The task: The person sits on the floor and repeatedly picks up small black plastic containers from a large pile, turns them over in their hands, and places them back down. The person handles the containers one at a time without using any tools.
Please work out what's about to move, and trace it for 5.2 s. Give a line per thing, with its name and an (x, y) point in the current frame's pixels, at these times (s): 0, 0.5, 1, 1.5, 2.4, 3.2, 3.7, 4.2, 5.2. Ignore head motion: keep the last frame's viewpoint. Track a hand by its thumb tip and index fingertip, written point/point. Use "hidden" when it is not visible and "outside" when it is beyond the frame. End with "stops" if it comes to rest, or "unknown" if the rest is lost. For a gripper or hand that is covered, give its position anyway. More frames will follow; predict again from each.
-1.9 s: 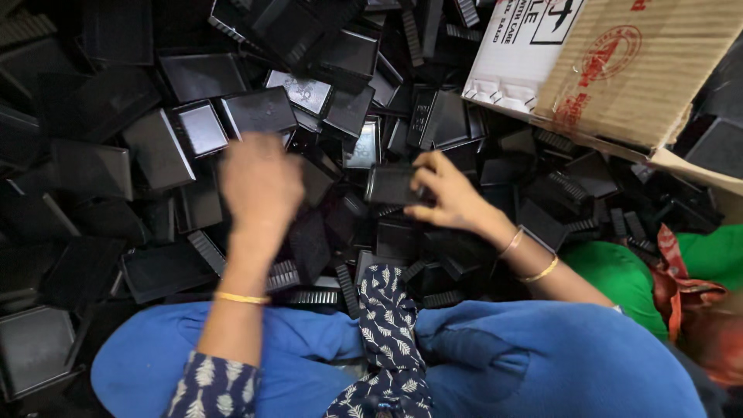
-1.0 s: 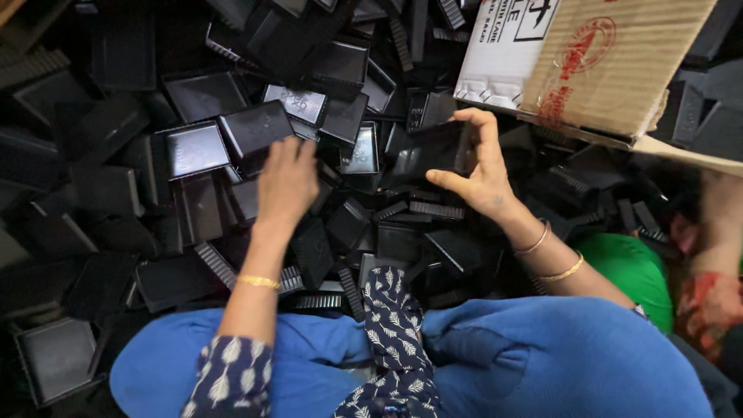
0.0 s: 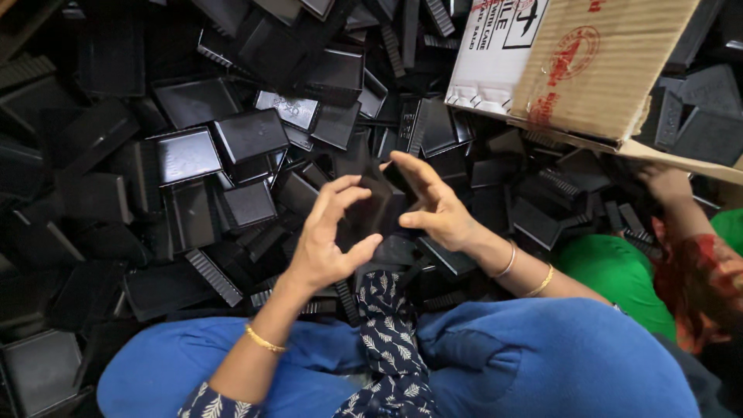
black plastic container base: (395, 195) (405, 199) (393, 210) hidden hidden hidden hidden hidden hidden
black plastic container lid: (369, 207) (379, 206) (387, 198) hidden hidden hidden hidden hidden hidden
black plastic container base: (395, 251) (395, 251) (395, 251) (395, 251) (404, 226) (410, 194) (404, 203) hidden hidden
black plastic container lid: (95, 137) (95, 137) (95, 137) (115, 139) (261, 168) (390, 204) (401, 190) hidden hidden
left hand: (377, 240)/(365, 194) (375, 245)/(380, 201) (375, 224)/(370, 189) (144, 163)/(99, 143) (258, 183)/(247, 163) (395, 237)/(383, 189) (379, 214)/(375, 181) (180, 159)/(142, 144) (203, 160)/(175, 143)
right hand: (397, 225)/(391, 156) (410, 239)/(402, 158) (417, 210)/(412, 165) unknown

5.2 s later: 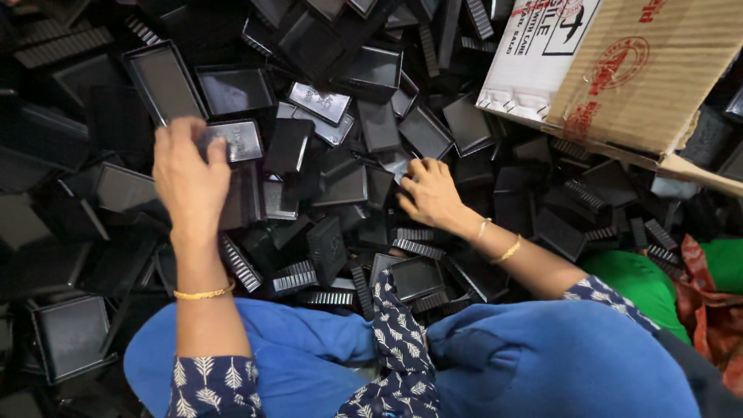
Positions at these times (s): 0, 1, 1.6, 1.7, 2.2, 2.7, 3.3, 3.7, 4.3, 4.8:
black plastic container base: (401, 172) (424, 167) (404, 201) (404, 204) (408, 186) (401, 188) hidden hidden hidden hidden
black plastic container lid: hidden (176, 148) (376, 208) (376, 209) (398, 172) (391, 177) hidden hidden hidden hidden
black plastic container base: (425, 132) (425, 132) (425, 132) (425, 132) (425, 132) (425, 132) (425, 132) (408, 131) (419, 156) (400, 192)
left hand: (223, 146)/(198, 126) (209, 162)/(149, 118) (387, 236)/(381, 190) (388, 239)/(382, 195) (369, 205)/(368, 168) (370, 205)/(359, 169) (274, 153)/(261, 135) (321, 186)/(316, 168) (265, 155)/(257, 143) (217, 139)/(180, 108)
right hand: (398, 200)/(409, 185) (434, 187)/(455, 130) (403, 238)/(408, 163) (401, 243)/(405, 168) (432, 174)/(423, 134) (431, 196)/(442, 171) unknown

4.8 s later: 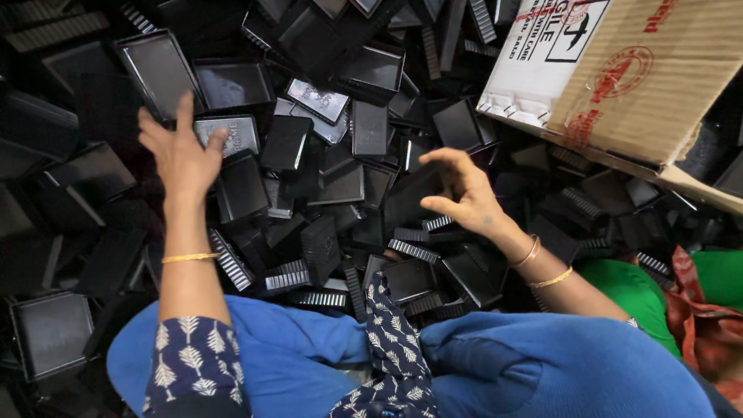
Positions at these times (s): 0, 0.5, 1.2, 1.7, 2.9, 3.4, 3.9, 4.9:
black plastic container base: (414, 192) (412, 195) (410, 226) (410, 239) (413, 221) (430, 208) hidden hidden
black plastic container lid: hidden (233, 85) (393, 228) (395, 241) (396, 225) (425, 197) hidden hidden
left hand: (222, 132)/(185, 99) (237, 142)/(225, 114) (404, 263)/(410, 185) (405, 275)/(427, 198) (410, 272)/(406, 184) (396, 225)/(395, 186) (267, 168)/(233, 147) (142, 144)/(138, 133)
right hand: (423, 205)/(433, 157) (409, 221)/(423, 161) (394, 251)/(411, 195) (403, 261)/(424, 222) (410, 252)/(434, 214) (452, 212)/(454, 187) (464, 203)/(473, 180) (403, 268)/(394, 250)

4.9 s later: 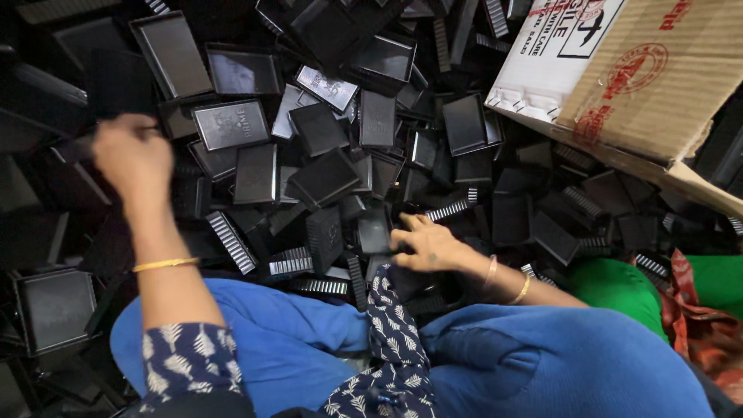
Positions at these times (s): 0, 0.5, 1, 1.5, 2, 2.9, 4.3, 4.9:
black plastic container base: (409, 265) (412, 249) (435, 180) (437, 185) (439, 182) hidden hidden hidden
black plastic container lid: hidden (133, 89) (408, 187) (413, 185) (423, 174) hidden hidden hidden
black plastic container base: hidden hidden hidden hidden hidden hidden (394, 130) (413, 159)
black embossed container lid: (325, 178) (325, 178) (325, 178) (325, 178) (325, 178) (320, 173) (315, 114) (377, 154)
left hand: (143, 127)/(139, 115) (141, 114)/(104, 88) (393, 210)/(407, 164) (414, 229)/(426, 183) (394, 200)/(395, 171) (351, 193)/(346, 141) (280, 124)/(294, 115) (370, 193)/(357, 146)
right hand: (400, 262)/(392, 244) (424, 271)/(398, 221) (429, 204)/(439, 145) (425, 221)/(440, 157) (443, 189)/(442, 152) (466, 89)/(494, 53) (374, 153)/(411, 128) (415, 190)/(435, 100)

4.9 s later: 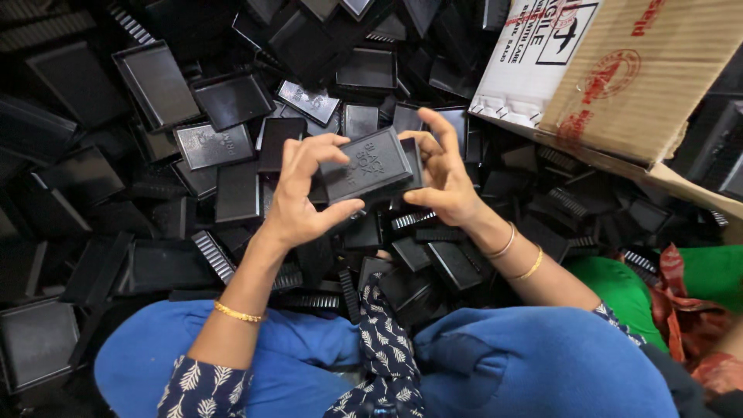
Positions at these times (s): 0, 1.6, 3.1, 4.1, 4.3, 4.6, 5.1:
black plastic container base: hidden hidden (395, 158) (390, 164) (393, 164) (384, 195) (393, 189)
black plastic container lid: hidden hidden hidden (185, 77) (221, 73) (348, 173) (364, 173)
left hand: (359, 205)/(343, 159) (91, 119)/(46, 98) (172, 136)/(149, 109) (213, 125)/(194, 114) (216, 116)/(198, 92) (316, 169)/(325, 133) (367, 218)/(364, 152)
right hand: (404, 199)/(420, 110) (585, 111)/(630, 85) (397, 184)/(410, 143) (393, 190)/(406, 147) (393, 194)/(412, 139) (386, 229)/(393, 153) (393, 224)/(400, 141)

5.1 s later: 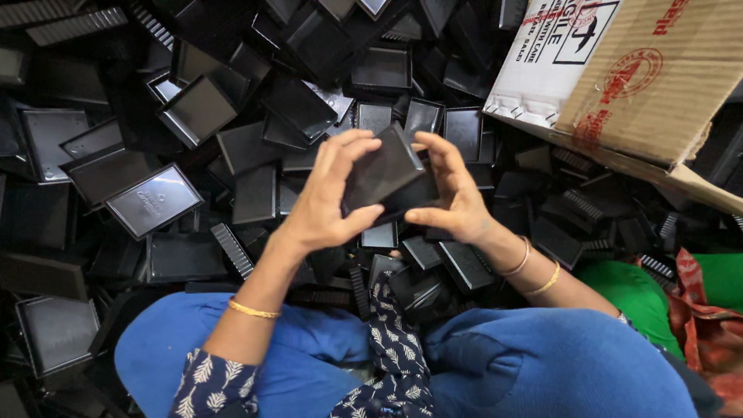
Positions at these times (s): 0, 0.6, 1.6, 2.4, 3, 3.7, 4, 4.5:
black plastic container lid: (381, 170) (396, 183) hidden hidden hidden hidden hidden hidden
black plastic container base: hidden hidden (346, 187) (349, 188) (373, 195) (388, 176) (403, 172) (407, 178)
black plastic container lid: hidden hidden hidden hidden (291, 138) (368, 177) (376, 175) (376, 184)
left hand: (382, 214)/(380, 148) (386, 228)/(404, 179) (267, 149)/(258, 111) (283, 147)/(272, 112) (317, 153)/(312, 131) (380, 175)/(386, 139) (377, 184)/(383, 142) (378, 220)/(388, 163)
right hand: (408, 221)/(417, 139) (410, 226)/(427, 134) (508, 147)/(545, 117) (351, 202)/(344, 171) (391, 216)/(395, 200) (388, 215)/(389, 173) (391, 208)/(426, 128) (395, 217)/(426, 133)

